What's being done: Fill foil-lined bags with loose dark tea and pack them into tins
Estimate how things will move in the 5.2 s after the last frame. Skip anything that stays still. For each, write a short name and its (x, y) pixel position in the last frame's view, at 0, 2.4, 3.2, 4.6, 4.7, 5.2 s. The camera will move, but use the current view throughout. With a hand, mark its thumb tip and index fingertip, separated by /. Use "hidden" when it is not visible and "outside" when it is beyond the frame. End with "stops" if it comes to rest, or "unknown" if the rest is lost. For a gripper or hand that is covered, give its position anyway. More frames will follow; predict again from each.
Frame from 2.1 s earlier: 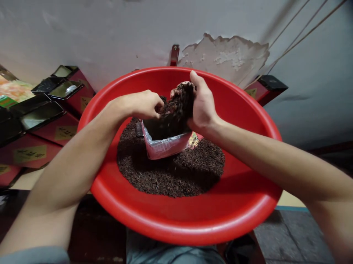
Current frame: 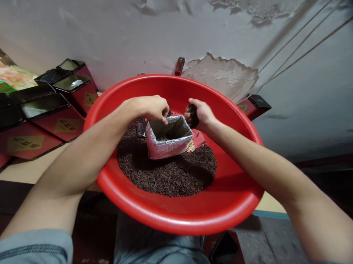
red tea tin lined with a foil bag: (168, 139) (165, 137) (166, 140) (167, 139) (168, 139) (182, 110)
left hand: (166, 125)/(162, 122) (165, 123)/(160, 120) (161, 121)/(158, 120) (166, 120)/(164, 122) (168, 119)/(164, 120) (159, 112)/(159, 114)
right hand: (186, 89)/(186, 107) (180, 121)/(183, 124) (176, 78)/(172, 99) (182, 126)/(175, 122) (183, 125)/(176, 121) (204, 104)/(196, 101)

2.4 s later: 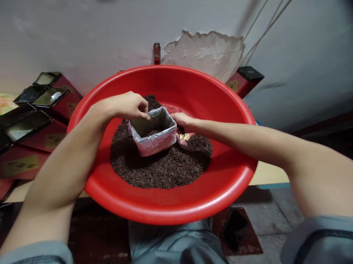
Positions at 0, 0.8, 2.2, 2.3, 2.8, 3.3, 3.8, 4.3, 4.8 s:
red tea tin lined with a foil bag: (154, 133) (155, 136) (156, 134) (156, 134) (166, 101) (167, 108) (168, 113) (166, 117) (168, 115)
left hand: (148, 120)/(144, 117) (144, 118)/(142, 117) (148, 117)/(147, 118) (150, 114)/(147, 116) (143, 109)/(144, 110) (142, 120)/(145, 119) (133, 118)/(137, 119) (140, 116)/(144, 115) (141, 122)/(145, 122)
right hand: (166, 113)/(169, 117) (137, 71)/(145, 94) (167, 118)/(158, 116) (167, 117)/(159, 115) (185, 92)/(176, 90) unknown

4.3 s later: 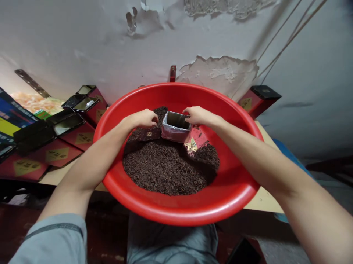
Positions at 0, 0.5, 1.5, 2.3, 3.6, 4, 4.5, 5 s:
left hand: (153, 124)/(157, 124) (153, 129)/(157, 129) (152, 138)/(155, 139) (165, 128)/(164, 128) (164, 127)/(166, 129) stops
right hand: (188, 119)/(183, 115) (161, 160)/(157, 147) (158, 144)/(157, 142) (168, 118)/(168, 117) (156, 173)/(157, 164) (156, 172)/(157, 166) (153, 162)/(151, 156) (168, 113)/(168, 113)

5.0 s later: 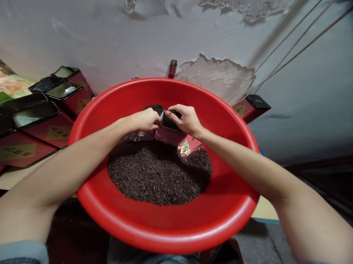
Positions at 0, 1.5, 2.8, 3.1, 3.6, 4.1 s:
right hand: (165, 113)/(164, 113) (155, 197)/(146, 173) (168, 107)/(168, 111) (169, 105)/(172, 110) (163, 121)/(164, 120) (147, 186)/(148, 169)

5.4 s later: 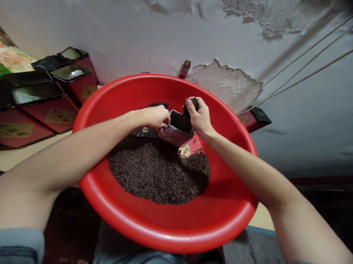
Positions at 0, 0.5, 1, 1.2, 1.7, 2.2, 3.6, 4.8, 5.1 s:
right hand: (185, 99)/(186, 103) (178, 112)/(180, 110) (166, 183)/(166, 156) (168, 184)/(163, 160) (167, 170)/(156, 163) (183, 117)/(178, 111) (155, 190)/(150, 156) (158, 171)/(149, 158) (176, 131)/(171, 120)

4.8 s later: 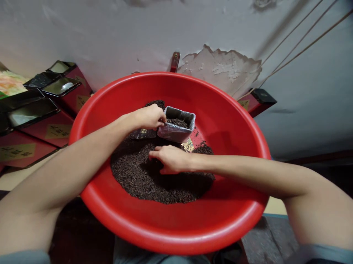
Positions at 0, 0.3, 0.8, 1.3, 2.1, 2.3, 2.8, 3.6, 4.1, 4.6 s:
right hand: (162, 172)/(152, 160) (173, 129)/(167, 118) (174, 120)/(167, 112) (182, 123)/(172, 127) (187, 127)/(182, 132) (187, 127)/(181, 132) (181, 120)/(171, 125) (193, 122)/(189, 130) (191, 123)/(190, 129) (183, 118)/(172, 119)

